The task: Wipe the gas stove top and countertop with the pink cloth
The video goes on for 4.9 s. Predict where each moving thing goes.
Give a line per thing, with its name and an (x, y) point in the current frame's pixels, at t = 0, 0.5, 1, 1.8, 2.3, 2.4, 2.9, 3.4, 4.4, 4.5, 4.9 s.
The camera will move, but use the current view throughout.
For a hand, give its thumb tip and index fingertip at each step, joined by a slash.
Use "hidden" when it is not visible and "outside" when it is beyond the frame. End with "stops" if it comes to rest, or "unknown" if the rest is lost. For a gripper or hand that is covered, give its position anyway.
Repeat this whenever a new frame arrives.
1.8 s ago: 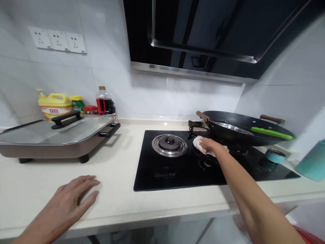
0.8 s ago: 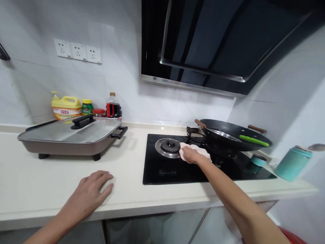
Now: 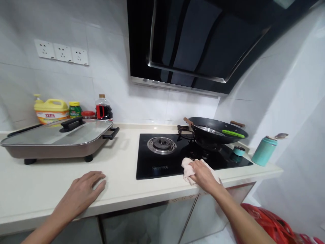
pink cloth: (193, 170) (217, 161) (212, 169) (164, 183) (209, 165) (207, 165) (176, 175) (140, 176) (132, 176) (129, 179) (154, 164)
left hand: (105, 181)/(105, 178) (105, 182)/(105, 178) (106, 182)/(106, 178) (105, 181)/(106, 178) (105, 183)/(107, 180) (106, 183)/(107, 180) (106, 183)/(107, 180) (104, 181)/(105, 183) (101, 182)/(106, 183) (100, 180)/(105, 183) (98, 182)/(103, 182)
right hand: (192, 174)/(189, 169) (217, 159)/(217, 155) (207, 170)/(208, 165) (154, 189)/(157, 179) (206, 164)/(209, 161) (203, 164)/(206, 162) (168, 179)/(167, 170) (139, 173)/(140, 160) (124, 180)/(120, 172) (121, 184)/(117, 175) (156, 157)/(156, 152)

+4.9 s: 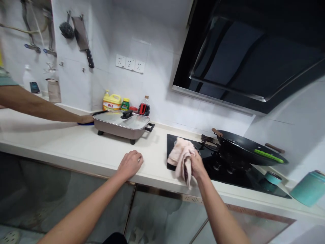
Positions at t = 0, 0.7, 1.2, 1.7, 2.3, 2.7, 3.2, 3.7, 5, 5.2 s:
pink cloth: (183, 159) (207, 164) (206, 173) (190, 166) (181, 179) (231, 181) (229, 182) (216, 183) (248, 183) (251, 182)
right hand: (187, 152)/(185, 149) (208, 157)/(208, 155) (215, 160)/(215, 156) (179, 159)/(183, 155) (178, 175)/(180, 176) (235, 171)/(233, 177) (222, 171)/(221, 166) (211, 177)/(210, 173) (253, 173)/(250, 176) (253, 171)/(254, 172)

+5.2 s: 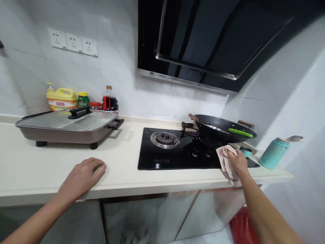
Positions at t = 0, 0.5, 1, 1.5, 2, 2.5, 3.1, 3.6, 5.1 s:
pink cloth: (227, 161) (228, 161) (207, 171) (135, 176) (189, 180) (159, 180) (161, 157) (178, 163) (115, 183)
left hand: (105, 166)/(104, 168) (106, 165)/(104, 167) (107, 167)/(108, 167) (105, 163)/(106, 165) (106, 167)/(108, 167) (107, 167)/(109, 168) (103, 167)/(106, 168) (105, 168)/(107, 169) (121, 191)/(118, 177)
right hand: (229, 151)/(230, 151) (219, 152)/(220, 151) (200, 163)/(202, 160) (121, 173)/(127, 165) (188, 170)/(190, 174) (152, 172)/(157, 172) (160, 144)/(160, 147) (173, 160)/(179, 153) unknown

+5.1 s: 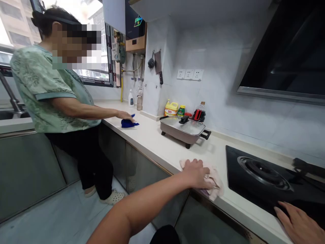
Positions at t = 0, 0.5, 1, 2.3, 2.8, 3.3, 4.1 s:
pink cloth: (207, 179) (158, 148) (199, 173) (222, 153) (224, 180) (244, 179) (305, 234)
left hand: (215, 189)/(208, 176) (165, 149)/(160, 143) (206, 179)/(201, 165) (232, 156)/(225, 153) (231, 188)/(225, 180) (254, 178)/(246, 172) outside/(316, 239)

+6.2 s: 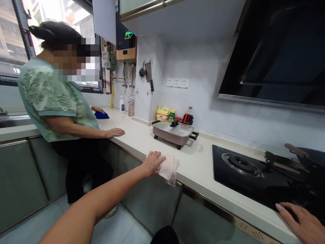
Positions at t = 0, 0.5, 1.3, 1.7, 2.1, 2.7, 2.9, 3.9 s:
pink cloth: (167, 168) (178, 174) (178, 177) (176, 173) (223, 198) (225, 197) (207, 190) outside
left hand: (157, 171)/(165, 158) (169, 179)/(175, 165) (168, 179)/(174, 163) (167, 176)/(172, 164) (216, 195)/(217, 188) (189, 165)/(189, 160) (188, 160)/(185, 160) (189, 160)/(185, 161)

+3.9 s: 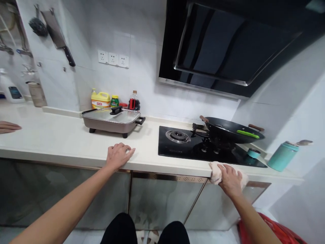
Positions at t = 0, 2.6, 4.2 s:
pink cloth: (225, 175) (219, 164) hidden
left hand: (134, 149)/(131, 152) (129, 155)/(129, 155) (131, 152)/(131, 151)
right hand: (222, 178)/(218, 165) (208, 153)/(210, 147) unknown

